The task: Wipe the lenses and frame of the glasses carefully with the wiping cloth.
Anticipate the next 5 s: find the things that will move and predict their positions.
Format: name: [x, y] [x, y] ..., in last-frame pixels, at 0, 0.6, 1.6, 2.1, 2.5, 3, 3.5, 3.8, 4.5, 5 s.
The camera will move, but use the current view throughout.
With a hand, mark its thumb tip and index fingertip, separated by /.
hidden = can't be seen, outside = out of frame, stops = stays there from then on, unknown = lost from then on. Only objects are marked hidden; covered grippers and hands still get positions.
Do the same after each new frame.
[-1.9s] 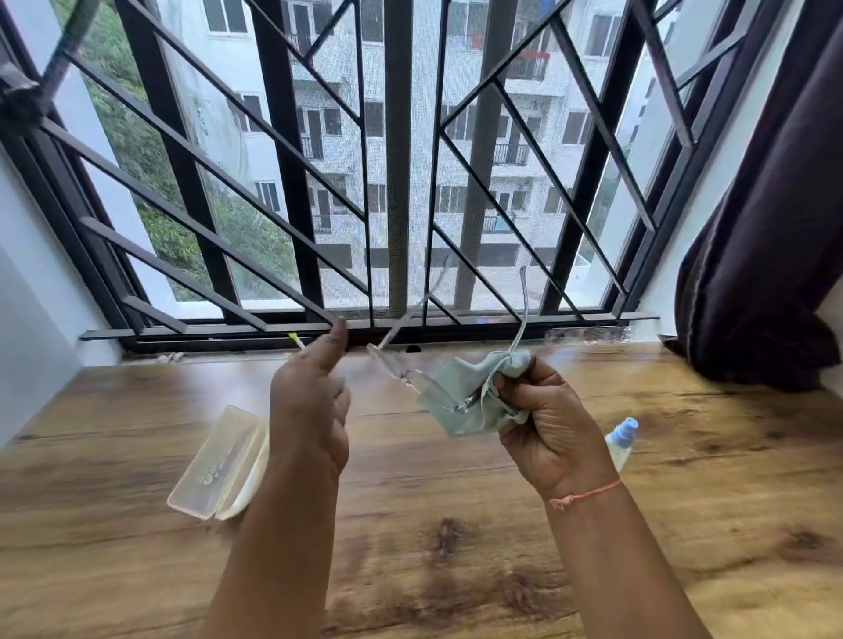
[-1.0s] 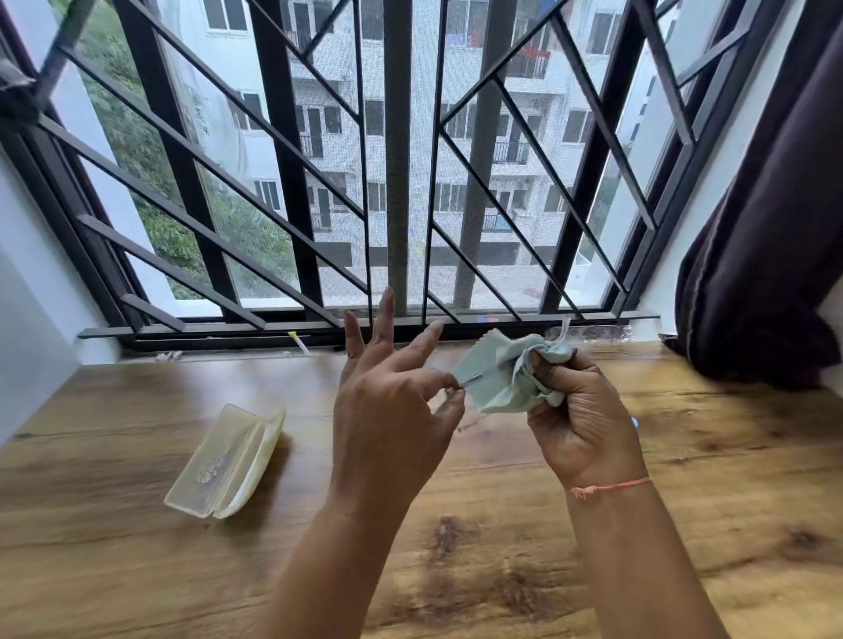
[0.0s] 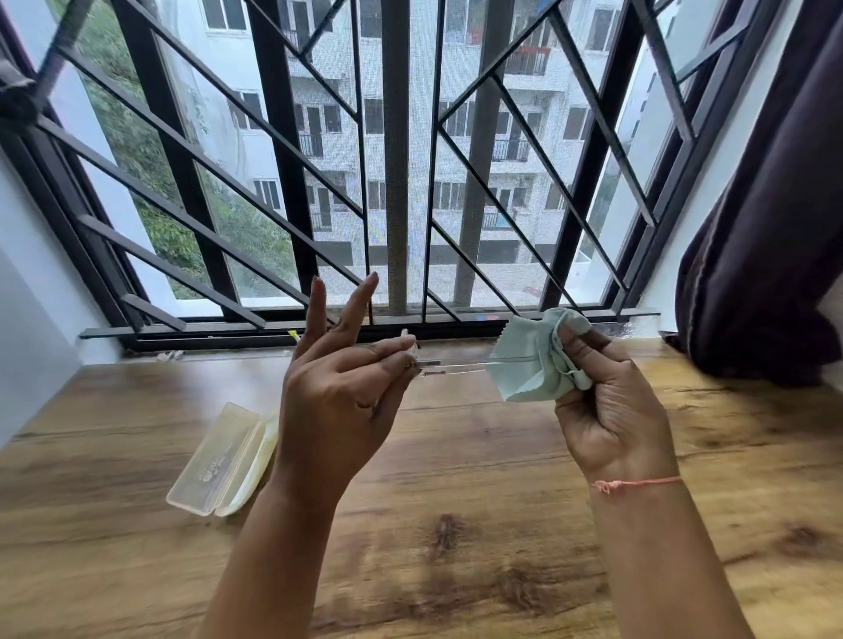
clear-framed glasses: [435, 368] [418, 376] [439, 378] [414, 386] [418, 418] [448, 466] [427, 441] [427, 435] [425, 402] [435, 389]
light green wiping cloth: [540, 356] [543, 377] [466, 384] [514, 372] [540, 367] [543, 374] [528, 384] [508, 376] [579, 360] [515, 385]
left hand: [411, 351]/[416, 355] [386, 346]/[391, 351] [420, 358]/[427, 368] [374, 343]/[386, 352] [378, 361]/[386, 350] [408, 407]/[414, 379] [388, 396]/[395, 371] [400, 393]/[406, 358] [362, 375]/[357, 363] [364, 378]/[362, 375]
right hand: [565, 330]/[559, 311] [555, 353]/[568, 330] [463, 366]/[461, 367] [515, 360]/[510, 358] [549, 352]/[545, 321] [544, 355]/[542, 333] [529, 374]/[519, 349] [509, 352]/[505, 346] [597, 353]/[596, 335] [517, 386]/[513, 356]

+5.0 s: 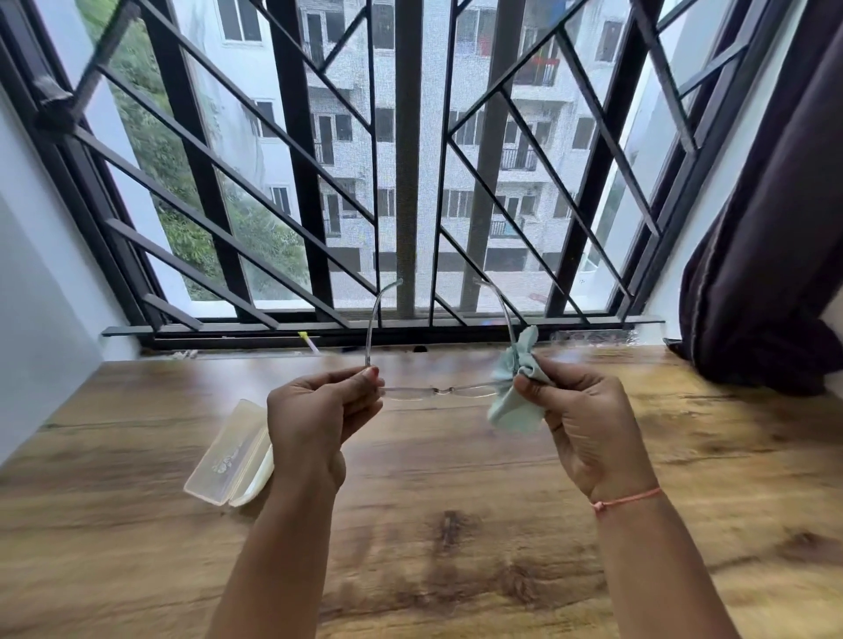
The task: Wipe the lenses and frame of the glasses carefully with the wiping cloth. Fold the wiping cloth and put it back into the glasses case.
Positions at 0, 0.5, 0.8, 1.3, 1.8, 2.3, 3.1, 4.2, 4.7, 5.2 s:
clear-framed glasses: [441, 385] [461, 417] stops
light green wiping cloth: [518, 382] [516, 422] [500, 433] [501, 430] [503, 499] [501, 510] [447, 531] [643, 507] stops
translucent plastic glasses case: [233, 456] [233, 456] [233, 456] [233, 456] [233, 456] [233, 456] [233, 456] [233, 456] [245, 450] [320, 449]
left hand: [375, 374]/[373, 370] [414, 428]/[415, 408] [412, 448]/[408, 412] [419, 452]/[405, 412] [455, 491]/[434, 468] [493, 536]/[494, 522] [464, 546]/[461, 538] [320, 445]/[225, 486] [271, 468]/[154, 507] [305, 510]/[215, 434]
right hand: [519, 383]/[516, 355] [509, 417]/[512, 403] [491, 427]/[494, 418] [495, 423]/[497, 416] [493, 483]/[494, 474] [503, 498]/[494, 498] [462, 552]/[462, 524] [583, 487]/[576, 470] [507, 534]/[487, 523] [504, 519]/[484, 526]

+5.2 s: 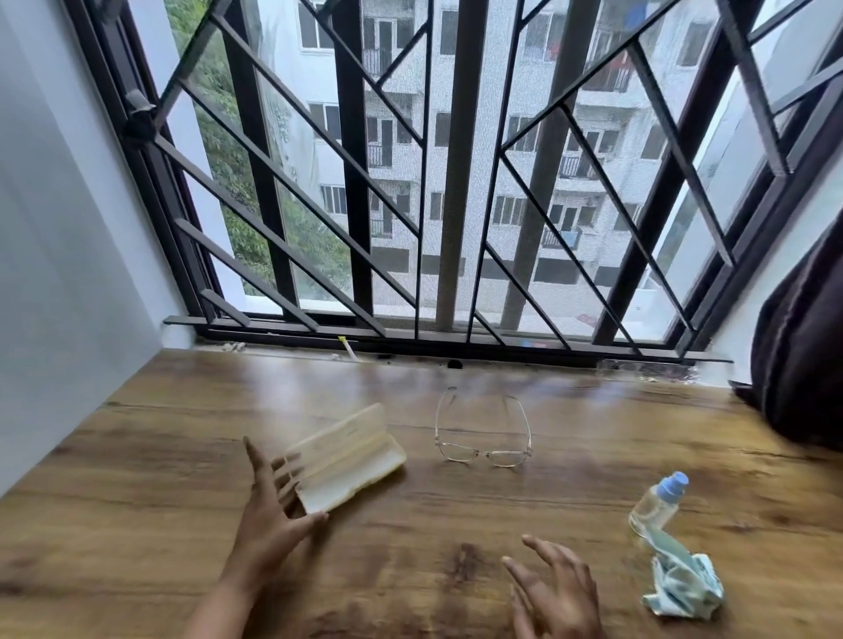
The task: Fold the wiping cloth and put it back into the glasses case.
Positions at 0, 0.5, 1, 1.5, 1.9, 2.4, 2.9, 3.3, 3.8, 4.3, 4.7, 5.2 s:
translucent plastic glasses case: [342, 460] [446, 531] [446, 525] [446, 521] [448, 511] [448, 511] [448, 526] [407, 490] [336, 449] [344, 456] [329, 457] [331, 457]
left hand: [323, 520]/[245, 434] [393, 572]/[362, 453] [387, 578]/[359, 470] [393, 567]/[359, 474] [393, 562]/[364, 476] [398, 548]/[366, 475] [387, 564]/[359, 479] [357, 532]/[324, 462] [328, 504]/[290, 463] [352, 548]/[348, 514] [343, 541]/[346, 511] [339, 529]/[338, 508]
right hand: [522, 571]/[500, 570] [502, 588]/[492, 553] [500, 616]/[496, 561] [500, 615]/[499, 551] [501, 612]/[502, 543] [501, 606]/[503, 544] [506, 594]/[497, 564] [463, 529]/[456, 526] [405, 460]/[389, 443] [403, 446]/[372, 421] [500, 417]/[481, 388] [542, 449]/[522, 430]

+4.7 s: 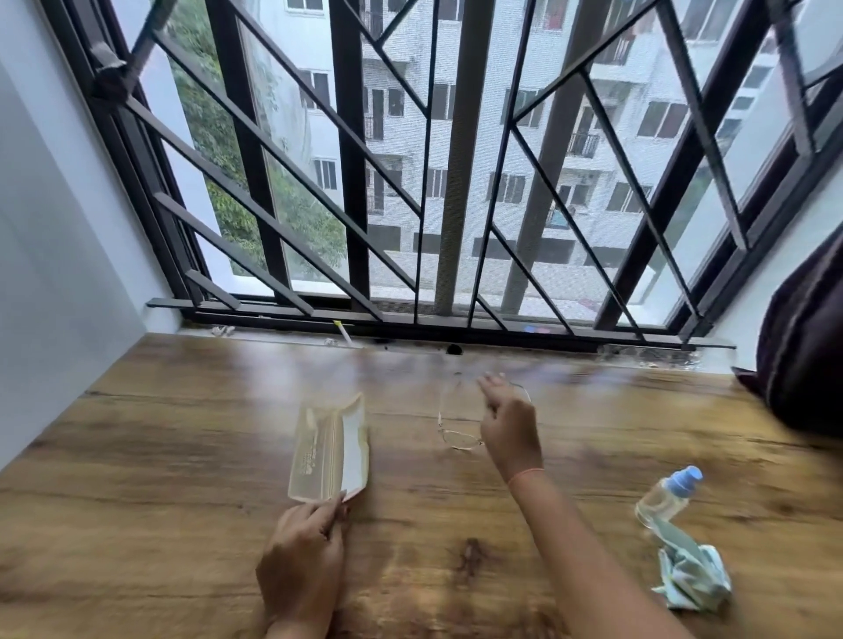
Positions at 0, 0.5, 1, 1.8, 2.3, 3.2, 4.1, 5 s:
clear-framed glasses: [477, 435] [488, 437] [540, 448] [522, 451] [507, 465] [509, 466] [493, 442] [513, 468]
left hand: [345, 537]/[348, 506] [341, 524]/[340, 503] [522, 483]/[496, 443] [457, 438]/[471, 423] [438, 452]/[451, 440] [482, 456]/[495, 444] [479, 431]/[481, 423] [467, 490]/[465, 465]
right hand: [507, 408]/[488, 378] [549, 440]/[529, 421] [547, 427]/[543, 401] [597, 448]/[614, 408] [570, 472]/[547, 442] [565, 473]/[570, 458] [584, 452]/[578, 420] [582, 478]/[570, 473]

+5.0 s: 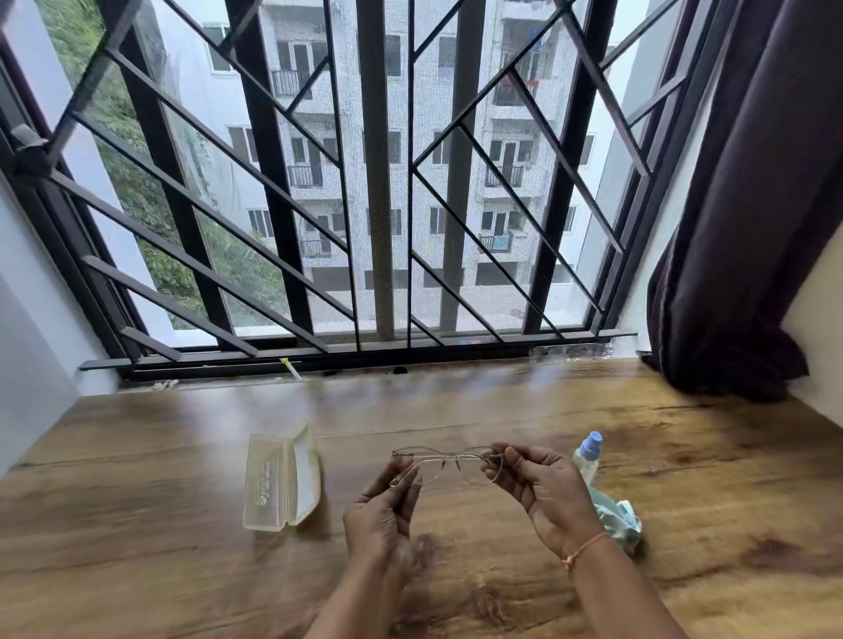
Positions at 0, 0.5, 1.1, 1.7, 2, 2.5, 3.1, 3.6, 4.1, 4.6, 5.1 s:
clear-framed glasses: [449, 461] [446, 490] [451, 491] [452, 491] [453, 493] [465, 510] [453, 554] [445, 572] [442, 580] stops
translucent plastic glasses case: [282, 478] [282, 478] [282, 478] [282, 479] [293, 472] [428, 513] [447, 549] [444, 561] stops
left hand: [408, 486]/[404, 464] [392, 531]/[393, 483] [351, 495]/[341, 467] [267, 518]/[235, 510] [275, 505]/[251, 493] [378, 520]/[378, 490] [385, 537]/[388, 505] [384, 540]/[390, 509] [387, 541]/[391, 509] [385, 549]/[385, 512] [379, 546]/[381, 522]
right hand: [504, 456]/[493, 452] [492, 480]/[486, 474] [498, 479]/[490, 475] [498, 479]/[490, 474] [500, 479]/[492, 475] [515, 492]/[503, 493] [504, 524]/[493, 523] [501, 556]/[490, 548] [500, 566]/[489, 558] [494, 560]/[489, 555] [499, 554]/[497, 536]

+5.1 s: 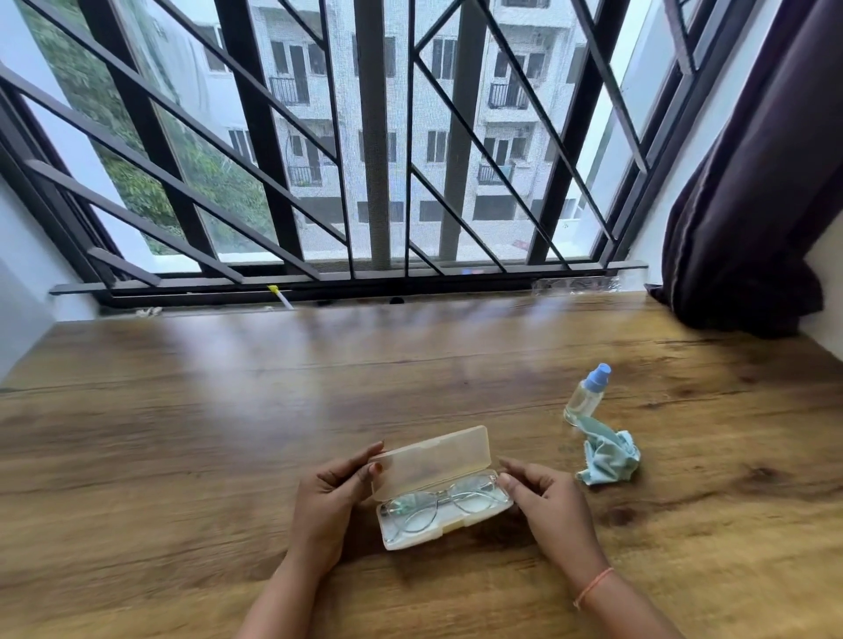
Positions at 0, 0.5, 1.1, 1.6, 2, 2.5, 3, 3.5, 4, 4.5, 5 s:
clear-framed glasses: [443, 503] [361, 453] [292, 422] [292, 419] [288, 419] [285, 421] [285, 421] [285, 421] hidden hidden hidden
light green wiping cloth: [609, 453] [609, 453] [609, 453] [609, 453] [609, 453] [609, 453] [603, 453] [527, 346] [476, 216] [473, 214] [476, 318]
translucent plastic glasses case: [439, 486] [349, 443] [274, 417] [271, 417] [268, 418] [257, 421] stops
left hand: [377, 471]/[379, 448] [288, 466]/[285, 449] [238, 458]/[214, 444] [241, 461]/[214, 449] [241, 460]/[214, 449] [250, 431]/[224, 422] [500, 469]/[494, 448] [513, 338]/[500, 324] [432, 172]/[456, 142] [416, 172]/[431, 127] [424, 290]/[427, 249]
right hand: [498, 478]/[496, 462] [397, 413]/[395, 405] [320, 391]/[312, 378] [325, 399]/[327, 381] [325, 402]/[325, 387] [459, 431]/[453, 412] [600, 445]/[614, 435] [539, 315]/[536, 309] [529, 182]/[533, 173] [545, 191]/[542, 208] [537, 281]/[543, 299]

